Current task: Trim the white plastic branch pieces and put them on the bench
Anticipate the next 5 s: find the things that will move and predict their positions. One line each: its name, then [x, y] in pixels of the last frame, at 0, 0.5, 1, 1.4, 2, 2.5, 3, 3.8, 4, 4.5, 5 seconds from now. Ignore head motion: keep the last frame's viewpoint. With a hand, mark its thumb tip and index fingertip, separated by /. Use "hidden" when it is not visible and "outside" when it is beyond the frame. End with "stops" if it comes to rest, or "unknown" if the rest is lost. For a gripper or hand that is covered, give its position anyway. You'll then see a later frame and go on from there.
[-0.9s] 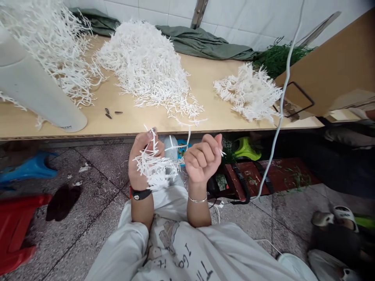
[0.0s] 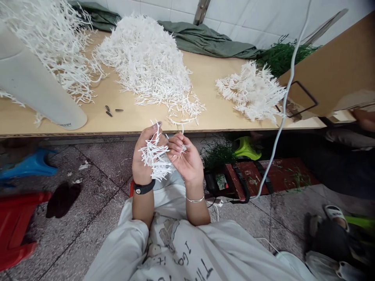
white plastic branch piece: [157, 156] [169, 159] [173, 165] [164, 152] [174, 155] stops
left hand: [157, 125]/[153, 141] [175, 130]/[168, 148] [172, 128]/[166, 147] [159, 120]/[155, 140] [176, 127]/[177, 147] [177, 127]/[180, 147] [179, 128]/[175, 148] [177, 127]/[175, 142] [177, 126]/[174, 142] [178, 126]/[176, 142] [180, 128]/[176, 146]
right hand: [179, 135]/[184, 140] [199, 131]/[183, 146] [194, 143]/[194, 161] [225, 134]/[214, 144] [211, 133]/[199, 151] [202, 130]/[205, 149] [213, 127]/[207, 148] [201, 131]/[196, 149] [212, 128]/[203, 148] [191, 132]/[195, 141] [206, 130]/[198, 145]

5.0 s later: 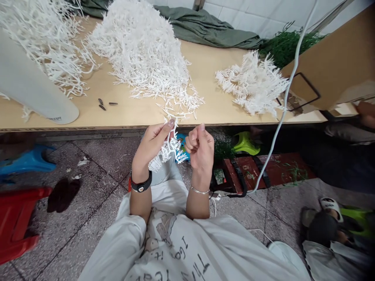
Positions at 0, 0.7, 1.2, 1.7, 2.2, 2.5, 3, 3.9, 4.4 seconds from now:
white plastic branch piece: [169, 148] [166, 150] [164, 152] [177, 156] [178, 185] [182, 162] [181, 159] [180, 178] hidden
left hand: [174, 121]/[170, 140] [175, 123]/[162, 142] [175, 124]/[165, 145] [190, 159]/[179, 154] unknown
right hand: [201, 123]/[193, 140] [175, 139]/[172, 147] [171, 146]/[175, 154] [188, 134]/[186, 149] [193, 165]/[196, 174] [195, 140]/[194, 156] [194, 139]/[196, 155] [212, 152]/[207, 162] [205, 127]/[195, 147]

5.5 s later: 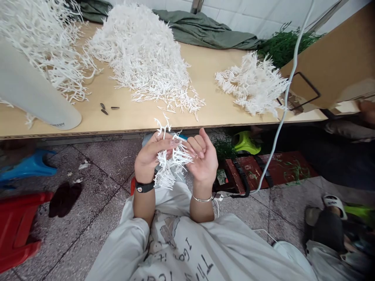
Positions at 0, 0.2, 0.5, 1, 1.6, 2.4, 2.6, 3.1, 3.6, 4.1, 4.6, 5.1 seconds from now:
white plastic branch piece: [171, 162] [171, 161] [175, 162] [174, 158] [157, 157] [166, 150] [165, 152] [172, 170] [170, 165] [167, 161] [175, 164] [170, 160]
left hand: [179, 136]/[168, 153] [183, 138]/[172, 153] [188, 147]/[173, 159] [190, 149]/[176, 161] [153, 141]/[144, 153] [181, 152]/[168, 156] [181, 162]/[168, 161] [177, 174]/[166, 173] unknown
right hand: [208, 125]/[205, 152] [211, 126]/[209, 151] [209, 126]/[204, 149] [189, 142]/[187, 151] [315, 162]/[255, 148] [179, 148]/[175, 144] [175, 148]/[175, 152] [187, 168]/[191, 171] [185, 136]/[176, 143] [176, 156]/[185, 168] [203, 147]/[201, 160] [243, 147]/[240, 164]

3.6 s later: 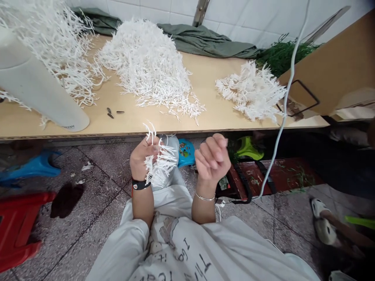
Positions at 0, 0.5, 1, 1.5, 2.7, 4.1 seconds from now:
white plastic branch piece: [170, 166] [168, 162] [175, 165] [170, 161] [167, 159] [182, 164]
right hand: [184, 139]/[176, 146] [176, 157]/[184, 169] [201, 149]/[199, 162] [237, 150]/[234, 166] [186, 142]/[185, 136] [209, 139]/[207, 161]

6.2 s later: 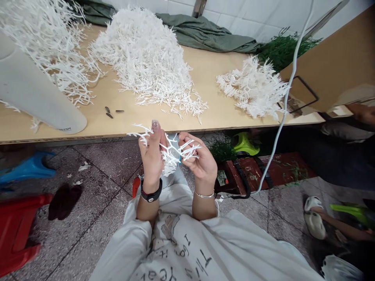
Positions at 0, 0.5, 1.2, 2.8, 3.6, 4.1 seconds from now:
white plastic branch piece: [169, 152] [164, 145] [171, 157] [166, 146] [161, 153] [157, 159]
left hand: [152, 123]/[158, 150] [149, 119]/[155, 143] [178, 139]/[166, 160] [136, 123]/[152, 150] unknown
right hand: [189, 138]/[182, 142] [183, 94]/[186, 93] [196, 169]/[183, 163] [189, 102]/[189, 96] [299, 161]/[260, 175] [205, 107]/[209, 99]

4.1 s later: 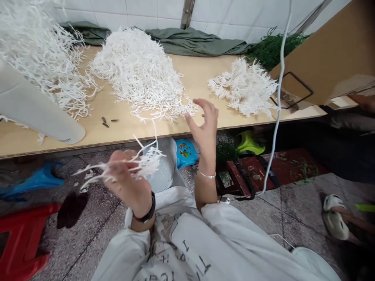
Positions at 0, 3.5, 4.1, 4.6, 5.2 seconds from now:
white plastic branch piece: [138, 163] [167, 161] [170, 155] [167, 153] [171, 163]
left hand: [101, 161]/[137, 162] [161, 157]/[163, 187] [174, 162]/[172, 178] [167, 153]/[165, 169] [161, 156]/[154, 191]
right hand: [187, 113]/[191, 106] [204, 141]/[189, 142] [177, 155]/[175, 151] [169, 154]/[174, 160] [197, 156]/[198, 181]

